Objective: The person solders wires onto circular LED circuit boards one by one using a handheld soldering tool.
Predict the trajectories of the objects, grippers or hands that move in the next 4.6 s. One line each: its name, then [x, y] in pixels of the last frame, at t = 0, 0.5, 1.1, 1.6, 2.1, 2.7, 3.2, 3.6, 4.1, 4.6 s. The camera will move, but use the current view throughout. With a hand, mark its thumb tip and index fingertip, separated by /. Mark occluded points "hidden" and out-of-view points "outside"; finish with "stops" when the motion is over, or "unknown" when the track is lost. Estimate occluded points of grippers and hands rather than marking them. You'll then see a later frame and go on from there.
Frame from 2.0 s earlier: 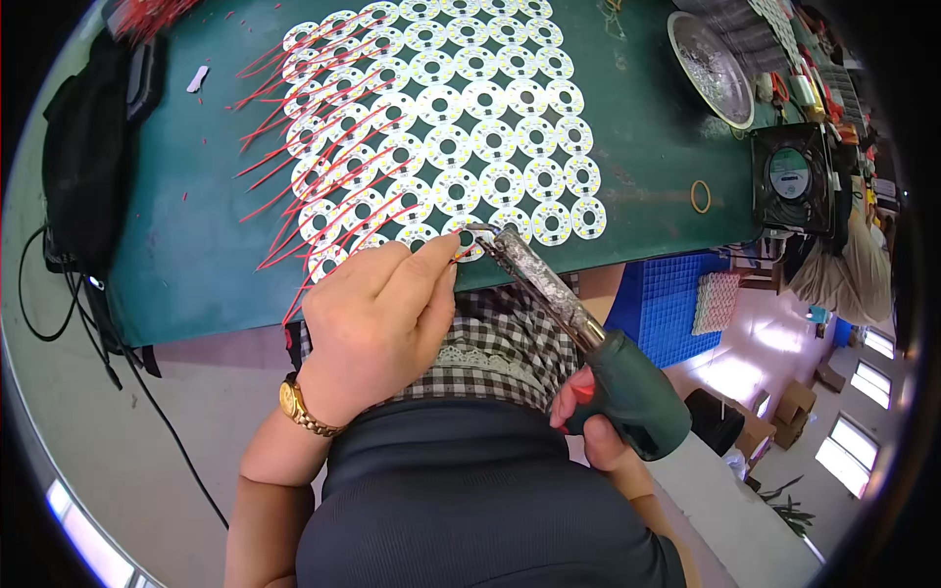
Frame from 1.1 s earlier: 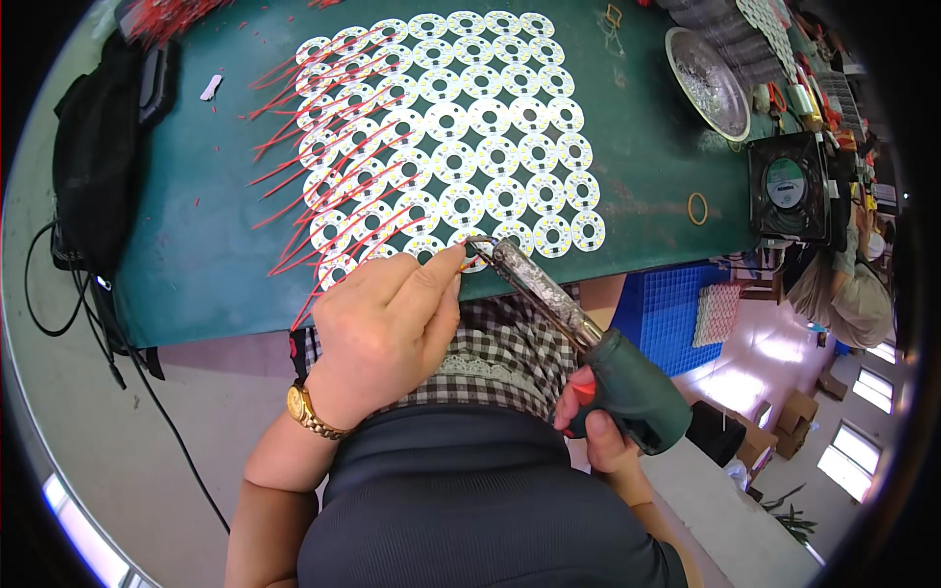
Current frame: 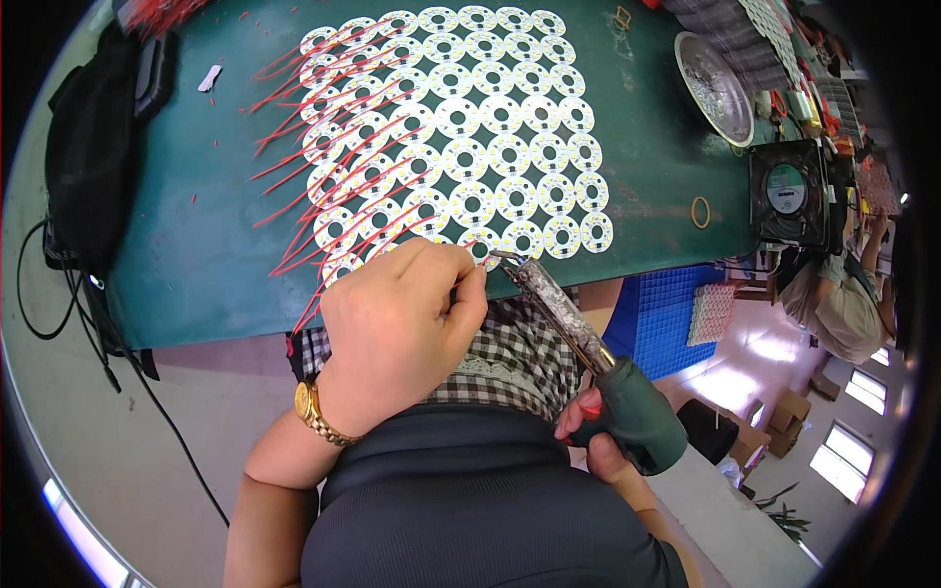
green soldering gun: [620, 382] [620, 377] [655, 378] [658, 360] [609, 377] [595, 375] [615, 386] [600, 377] [597, 370] [601, 377]
left hand: [466, 267]/[462, 277] [464, 263]/[460, 277] [470, 262]/[460, 275] [431, 261]/[445, 242] [439, 275]/[465, 251] [439, 272]/[466, 249] [420, 278]/[461, 249] [416, 283]/[460, 249] [422, 280]/[457, 251] [408, 284]/[459, 247]
right hand: [588, 456]/[576, 397] [581, 436]/[581, 405] [612, 437]/[601, 384] [631, 441]/[604, 370] [567, 451]/[566, 386] [560, 441]/[556, 396] [578, 444]/[567, 390] [569, 458]/[556, 381] [581, 442]/[557, 373] [575, 452]/[554, 376]

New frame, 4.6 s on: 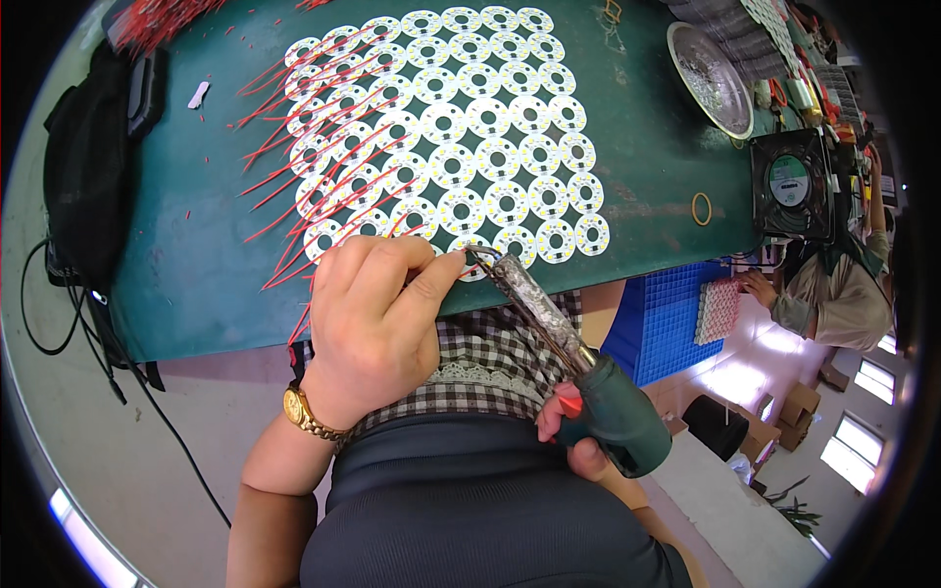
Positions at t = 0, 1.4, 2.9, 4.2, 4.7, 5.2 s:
green soldering gun: [603, 382] [635, 380] [606, 383] [606, 394] stops
short red wire: hidden [451, 258] [452, 269] [453, 275] stops
left hand: [403, 294]/[452, 256] [429, 271]/[418, 271] [421, 277]/[430, 291] [422, 284]/[429, 292] [420, 282]/[431, 289] [427, 288]/[430, 291]
right hand: [577, 458]/[555, 381] [604, 467]/[587, 384] [599, 468]/[559, 393] [573, 464]/[562, 387] [574, 464]/[558, 389] [570, 462]/[553, 388]

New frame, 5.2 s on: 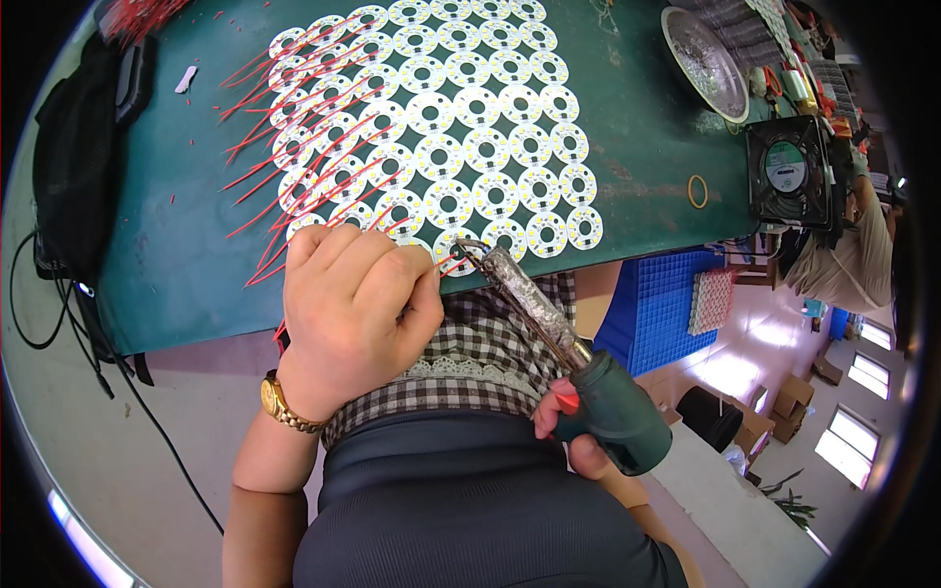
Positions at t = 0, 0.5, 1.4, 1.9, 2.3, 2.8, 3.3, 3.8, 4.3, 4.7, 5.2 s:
green soldering gun: [600, 378] [599, 378] [621, 389] [603, 380] [603, 381] [624, 369] [603, 374] [636, 378] [779, 326] [772, 209] [750, 217]
short red wire: [441, 262] [440, 259] [438, 253] [435, 251] [437, 248] [437, 250] [439, 248] [440, 249] [437, 262] [394, 251] [394, 251]
right hand: [566, 452]/[547, 376] [577, 448]/[553, 374] [583, 452]/[571, 407] [563, 452]/[556, 424] [558, 438]/[554, 418] [582, 456]/[572, 377] [560, 437]/[555, 414] [581, 450]/[563, 379] [727, 379]/[748, 293] [727, 235]/[739, 194] [723, 290]/[697, 226]

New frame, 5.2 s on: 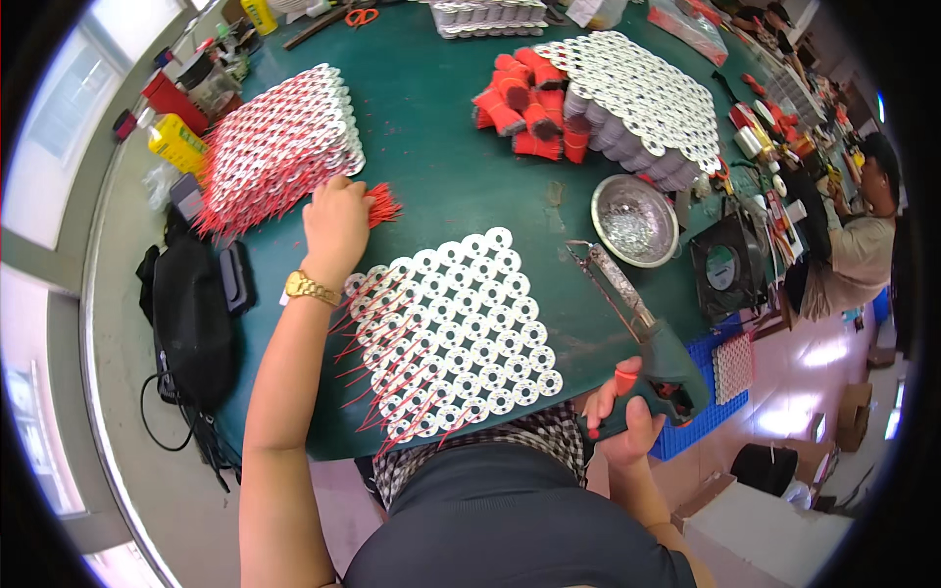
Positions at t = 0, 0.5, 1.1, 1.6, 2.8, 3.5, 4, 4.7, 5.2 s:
green soldering gun: [659, 344] [635, 351] [637, 345] [677, 308] [533, 318] [538, 320] [529, 318] [536, 297] [544, 305]
small bunch of red wires: hidden [365, 204] [365, 207] [355, 215] [416, 267] [416, 267] [416, 266] [416, 265] [429, 274]
left hand: [369, 198]/[362, 196] [357, 197]/[354, 198] [362, 203]/[359, 200] [354, 213]/[353, 215] [405, 276]/[400, 277] [403, 275]/[400, 277] [405, 273]/[400, 276] [407, 273]/[401, 275] [416, 282]/[413, 281]
right hand: [635, 401]/[623, 361] [653, 377]/[635, 362] [650, 378]/[632, 359] [639, 380]/[633, 332] [518, 386]/[517, 339] [516, 385]/[527, 383] [508, 375]/[520, 383] [521, 362]/[522, 332] [530, 372]/[526, 333]

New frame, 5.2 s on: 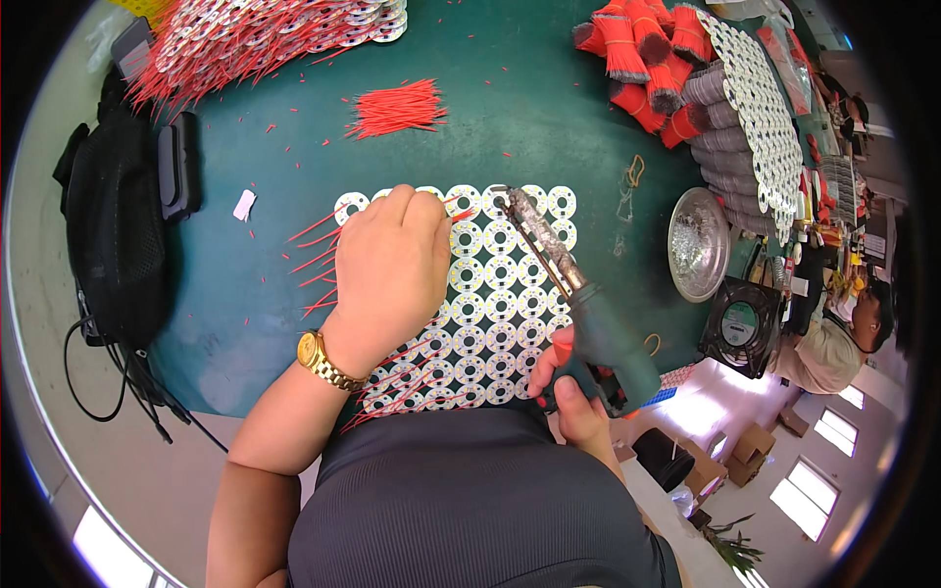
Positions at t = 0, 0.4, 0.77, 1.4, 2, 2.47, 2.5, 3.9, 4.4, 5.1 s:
green soldering gun: [590, 309] [576, 319] [573, 316] [567, 320] [559, 317] [572, 301] [569, 300] [551, 329] [544, 327] [550, 336]
small bunch of red wires: [459, 218] [458, 217] [458, 217] [459, 216] [459, 215] [449, 224] [430, 229] [445, 237] stops
right hand: [552, 382]/[555, 328] [548, 388]/[543, 355] [541, 386]/[537, 368] [533, 384]/[534, 374] [528, 379]/[531, 352] [530, 371]/[539, 347] [528, 369]/[536, 356] [520, 397]/[526, 362] [509, 394]/[513, 379] [507, 400]/[515, 358]

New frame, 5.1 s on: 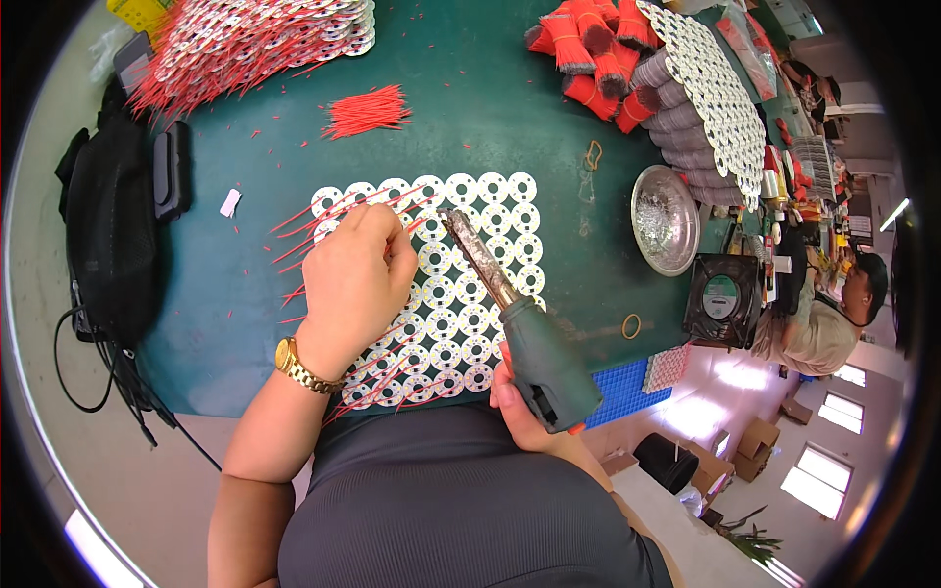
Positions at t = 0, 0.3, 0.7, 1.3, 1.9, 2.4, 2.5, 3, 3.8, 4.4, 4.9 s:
green soldering gun: [526, 322] [522, 311] [520, 313] [549, 317] [553, 325] [540, 327] [537, 327] [538, 327] [567, 314] [536, 310] [520, 317]
small bunch of red wires: [413, 225] [414, 225] [415, 224] [416, 225] [410, 235] [426, 238] [426, 239] [426, 236] [422, 234] [429, 268] [425, 269]
left hand: [402, 239]/[393, 243] [395, 240]/[390, 241] [399, 238]/[392, 241] [402, 239]/[395, 241] [392, 238]/[385, 237] [409, 242]/[399, 244] [409, 242]/[398, 245] [410, 241]/[400, 244] [405, 243]/[392, 247] [405, 271]/[407, 262] [402, 271]/[403, 262]
right hand: [489, 391]/[492, 345] [496, 380]/[498, 347] [495, 378]/[495, 368] [516, 376]/[512, 348] [516, 388]/[522, 340] [505, 396]/[507, 381] [503, 397]/[508, 382] [504, 391]/[508, 382] [528, 386]/[528, 342] [505, 392]/[506, 341] [487, 391]/[490, 385]

